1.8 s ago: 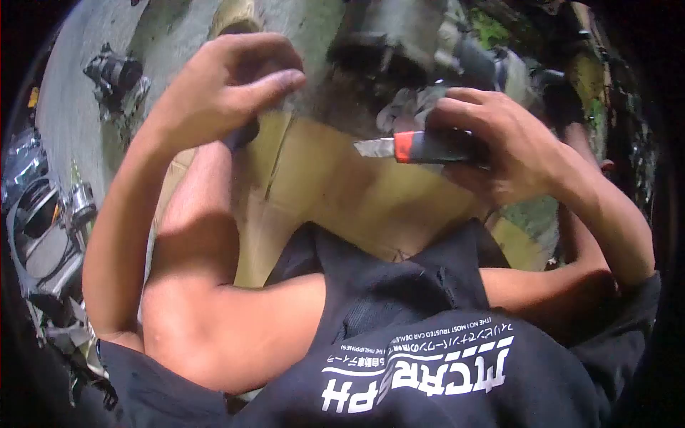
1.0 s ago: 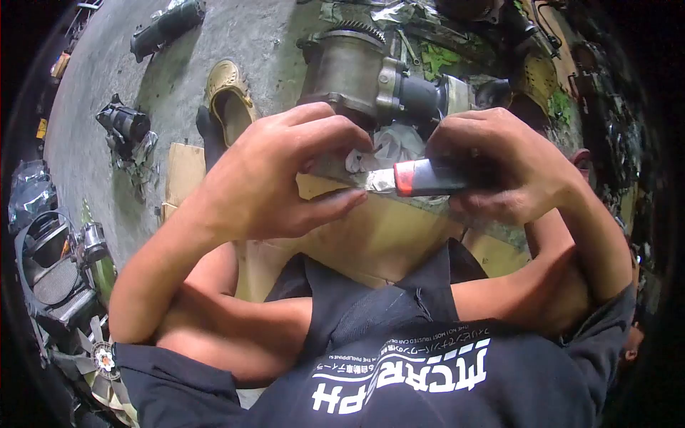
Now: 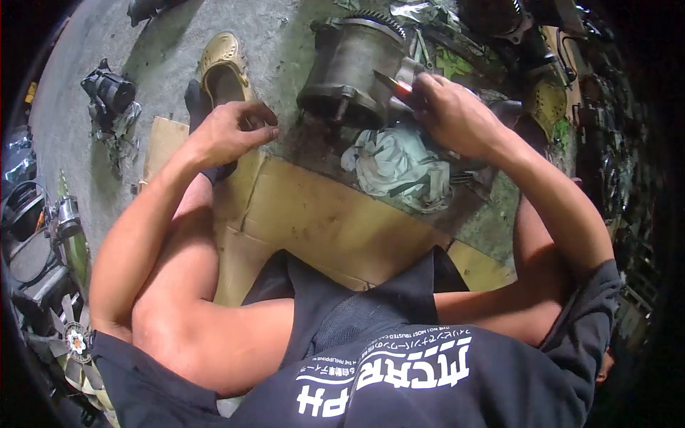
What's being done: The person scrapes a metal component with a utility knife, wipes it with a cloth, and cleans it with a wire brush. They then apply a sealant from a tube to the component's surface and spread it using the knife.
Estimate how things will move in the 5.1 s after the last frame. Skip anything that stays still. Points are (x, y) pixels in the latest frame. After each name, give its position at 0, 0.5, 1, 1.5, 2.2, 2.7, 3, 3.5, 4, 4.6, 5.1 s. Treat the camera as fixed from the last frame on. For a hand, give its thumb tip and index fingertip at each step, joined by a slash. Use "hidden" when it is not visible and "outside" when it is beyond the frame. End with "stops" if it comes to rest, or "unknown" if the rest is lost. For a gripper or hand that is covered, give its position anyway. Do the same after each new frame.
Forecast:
black and orange utility knife: (409, 96) (452, 108) (433, 110) (434, 110) (434, 110) (439, 104) (437, 107) (440, 101) (441, 109) (442, 112) (440, 121)
left hand: (274, 132)/(270, 122) (273, 152)/(270, 141) (262, 156)/(261, 145) (262, 158)/(261, 148) unknown
right hand: (422, 109)/(416, 85) (453, 128)/(446, 101) (437, 122)/(423, 99) (436, 120)/(420, 100) (435, 123)/(421, 103) (443, 117)/(427, 97) (443, 114)/(427, 97) (443, 120)/(425, 100) (443, 118)/(428, 103) (446, 123)/(428, 107) (444, 132)/(430, 114)

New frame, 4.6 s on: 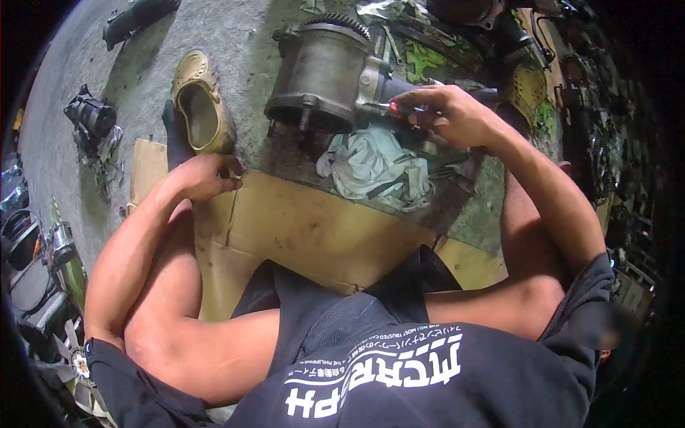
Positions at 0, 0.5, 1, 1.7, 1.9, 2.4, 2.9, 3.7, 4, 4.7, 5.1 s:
black and orange utility knife: (408, 108) (406, 118) (374, 201) (364, 210) (360, 219) (345, 219) stops
long black wire brush: hidden hidden (439, 172) (439, 172) (439, 172) (440, 178) (441, 229) (414, 232) (413, 235) (445, 241) (518, 214)
small white cloth scrap: hidden hidden hidden hidden hidden hidden (404, 202) (400, 211) (395, 229) (409, 205) (382, 166)
left hand: (238, 187)/(238, 172) (239, 187)/(239, 172) (255, 188)/(250, 169) (269, 204)/(262, 184) (271, 154)/(250, 145) (261, 33)/(248, 24) (305, 27)/(292, 1) (367, 191)/(389, 185) (382, 239)/(409, 224) (382, 158)/(383, 148) (354, 173)/(358, 162)
right hand: (415, 119)/(395, 105) (413, 128)/(397, 111) (371, 204)/(367, 188) (367, 226)/(372, 197) (375, 214)/(383, 189) (386, 197)/(396, 182) (468, 276)/(457, 233) (439, 263)/(448, 250) (437, 264)/(443, 251) (465, 264)/(471, 254) (555, 277)/(560, 257)

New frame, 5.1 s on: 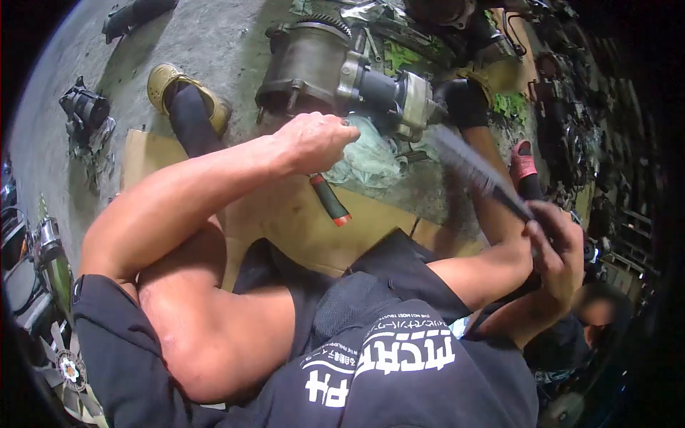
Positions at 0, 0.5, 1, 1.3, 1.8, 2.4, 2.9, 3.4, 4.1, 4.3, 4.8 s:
long black wire brush: (490, 182) (406, 105) (335, 92) (368, 93) (385, 107) (350, 77) (353, 69) (358, 59) (366, 58) (353, 72) (367, 53)
left hand: (336, 151)/(340, 141) (301, 113)/(272, 113) (303, 93)/(292, 112) (298, 91)/(284, 107) (301, 90)/(285, 104) (300, 93)/(293, 112) (307, 92)/(305, 113) (307, 92)/(304, 113) (310, 88)/(305, 108) (311, 94)/(305, 114) (309, 92)/(301, 113)
right hand: (531, 231)/(533, 212) (407, 149)/(397, 145) (340, 125)/(337, 138) (371, 127)/(356, 155) (372, 155)/(379, 145) (345, 130)/(359, 82) (346, 115)/(363, 78) (347, 96)/(369, 65) (352, 90)/(373, 65) (343, 107)/(362, 73) (361, 77)/(374, 57)

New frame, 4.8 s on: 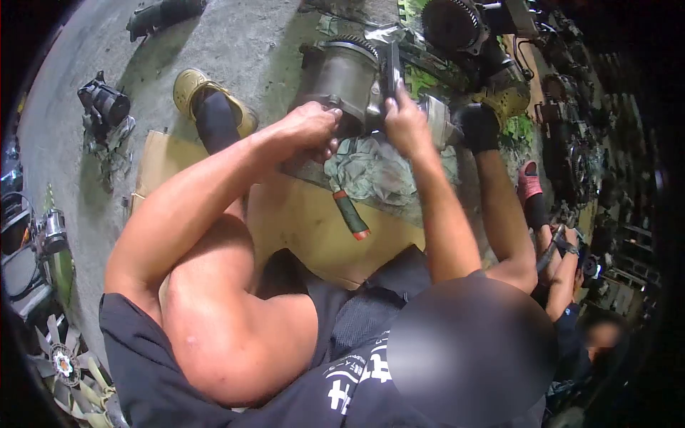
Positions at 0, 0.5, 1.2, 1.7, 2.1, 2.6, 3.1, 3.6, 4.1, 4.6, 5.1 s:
long black wire brush: (394, 77) (377, 115) (335, 82) (334, 77) (410, 113) (351, 90) (405, 83) (360, 78) (369, 82) (377, 122) (380, 83)
left hand: (342, 110)/(333, 130) (343, 112)/(332, 134) (336, 120)/(323, 142) (337, 120)/(318, 135) (338, 119)/(325, 139) (330, 136)/(322, 143) (333, 133)/(331, 142) (339, 122)/(318, 147) (339, 136)/(314, 140) (339, 130)/(315, 140) (342, 116)/(320, 137)
right hand: (389, 99)/(400, 81) (362, 164)/(378, 132) (355, 100)/(365, 129) (354, 102)/(363, 116) (440, 128)/(441, 132) (379, 98)/(399, 118) (430, 104)/(433, 112) (379, 122)/(369, 89) (378, 127)/(376, 92) (375, 161)/(380, 123) (372, 125)/(385, 91)

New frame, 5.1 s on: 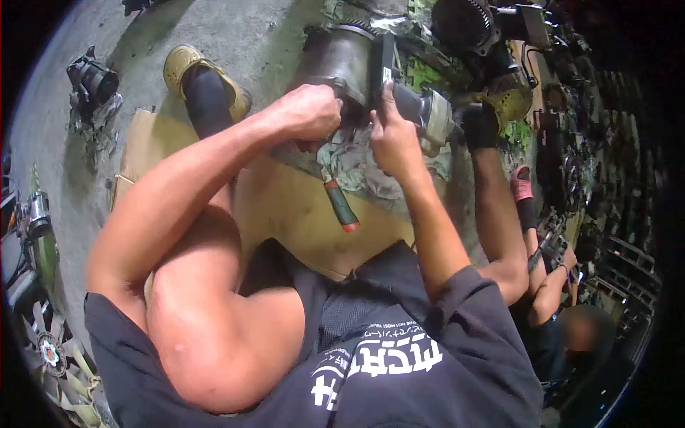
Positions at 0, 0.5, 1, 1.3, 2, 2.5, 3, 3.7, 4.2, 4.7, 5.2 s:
long black wire brush: (386, 75) (392, 60) (401, 55) (378, 33) (356, 37) (429, 71) (362, 35) (378, 28) (369, 16) (373, 9) (362, 50)
left hand: (344, 106)/(318, 125) (341, 117)/(326, 130) (346, 116)/(321, 135) (341, 106)/(321, 134) (346, 116)/(323, 137) (345, 122)/(324, 134) (352, 131)/(324, 142) (341, 108)/(328, 133) (344, 110)/(328, 133) (342, 125)/(332, 137) (345, 118)/(326, 134)
right hand: (374, 117)/(390, 83) (415, 78)/(414, 75) (419, 71)/(444, 75) (396, 61)/(395, 51) (368, 54)/(391, 57) (447, 99)/(451, 95) (382, 49)/(398, 48) (399, 49)/(412, 53) (402, 35)/(411, 29) (389, 33)/(401, 29) (423, 72)/(404, 46)

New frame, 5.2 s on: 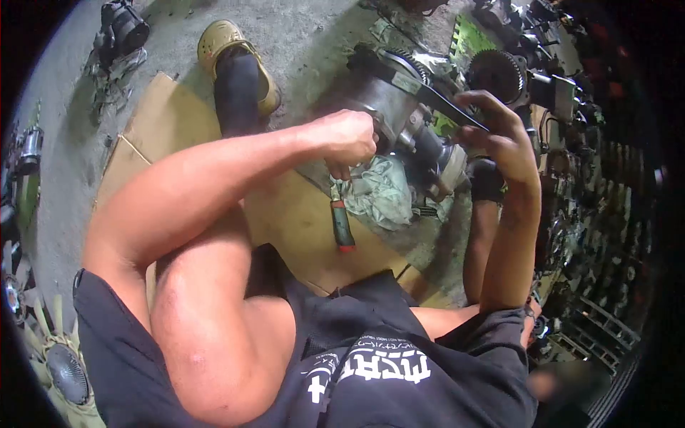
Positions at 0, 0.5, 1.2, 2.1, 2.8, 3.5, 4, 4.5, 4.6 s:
long black wire brush: (417, 90) (428, 96) (367, 85) (362, 81) (369, 69) (479, 72) (364, 91) (354, 91) (383, 79)
left hand: (378, 148)/(353, 157) (376, 139)/(357, 146) (372, 143)/(351, 150) (365, 150)/(345, 157) (374, 147)/(348, 148) (371, 144)/(349, 144) (380, 147)/(352, 149) (356, 162)/(351, 170) (354, 159)/(348, 158)
right hand: (466, 130)/(456, 98) (529, 111)/(513, 119) (435, 72)/(435, 75) (437, 73)/(442, 68) (424, 66)/(432, 61) (538, 73)/(529, 65) (428, 71)/(429, 77) (411, 66)/(412, 69) (447, 72)/(446, 77)

